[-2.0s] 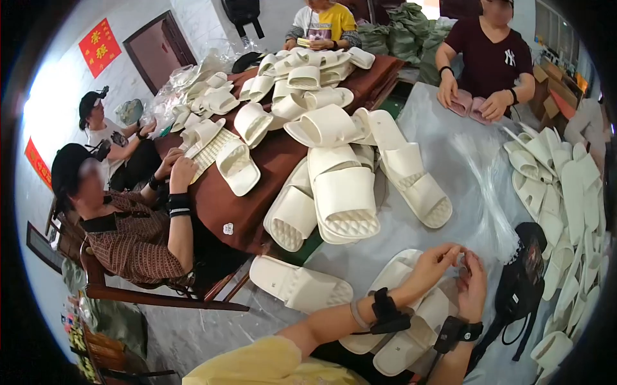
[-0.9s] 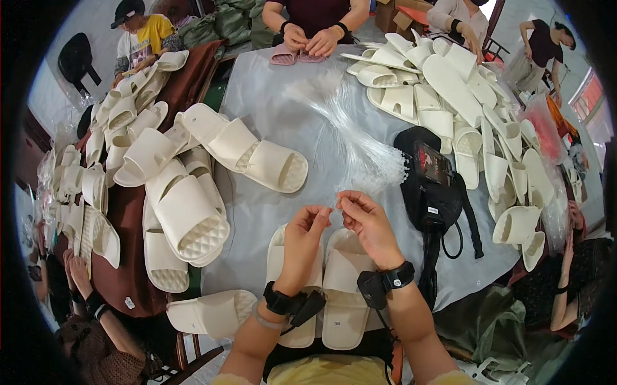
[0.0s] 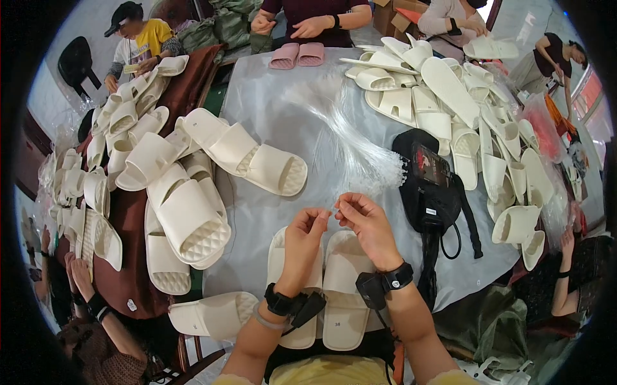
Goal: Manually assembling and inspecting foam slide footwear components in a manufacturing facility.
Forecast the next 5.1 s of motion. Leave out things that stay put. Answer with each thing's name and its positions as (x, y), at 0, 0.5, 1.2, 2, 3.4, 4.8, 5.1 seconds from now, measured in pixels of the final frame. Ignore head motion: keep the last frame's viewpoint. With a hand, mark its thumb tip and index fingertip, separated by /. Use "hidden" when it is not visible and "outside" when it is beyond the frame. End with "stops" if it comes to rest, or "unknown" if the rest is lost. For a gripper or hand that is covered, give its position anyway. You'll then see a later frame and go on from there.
clear plastic loop fastener: (334, 210) (335, 214) (333, 212) (329, 212) (332, 211) (321, 209) (322, 209)
right hand: (347, 204)/(341, 199) (345, 207)/(339, 203) (341, 208)/(337, 205) (337, 210)/(332, 206) (340, 206)/(333, 206) (329, 205)/(322, 206) (329, 206)/(323, 207)

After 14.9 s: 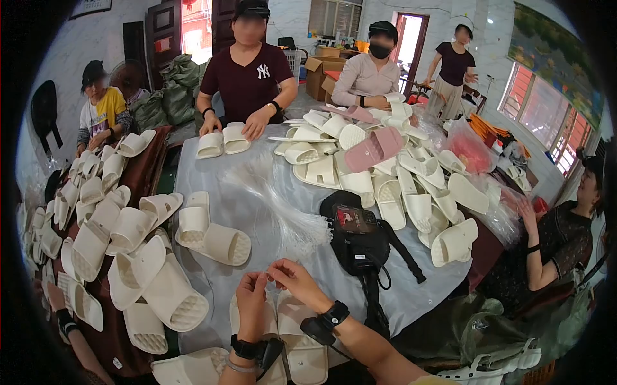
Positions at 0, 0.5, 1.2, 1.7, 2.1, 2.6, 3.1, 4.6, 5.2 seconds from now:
clear plastic loop fastener: (267, 273) (266, 273) (280, 268) stops
left hand: (263, 275)/(266, 277) (263, 275)/(264, 278) (275, 270)/(278, 271) stops
right hand: (273, 269)/(270, 270) (271, 273)/(269, 273) (285, 266)/(284, 266) stops

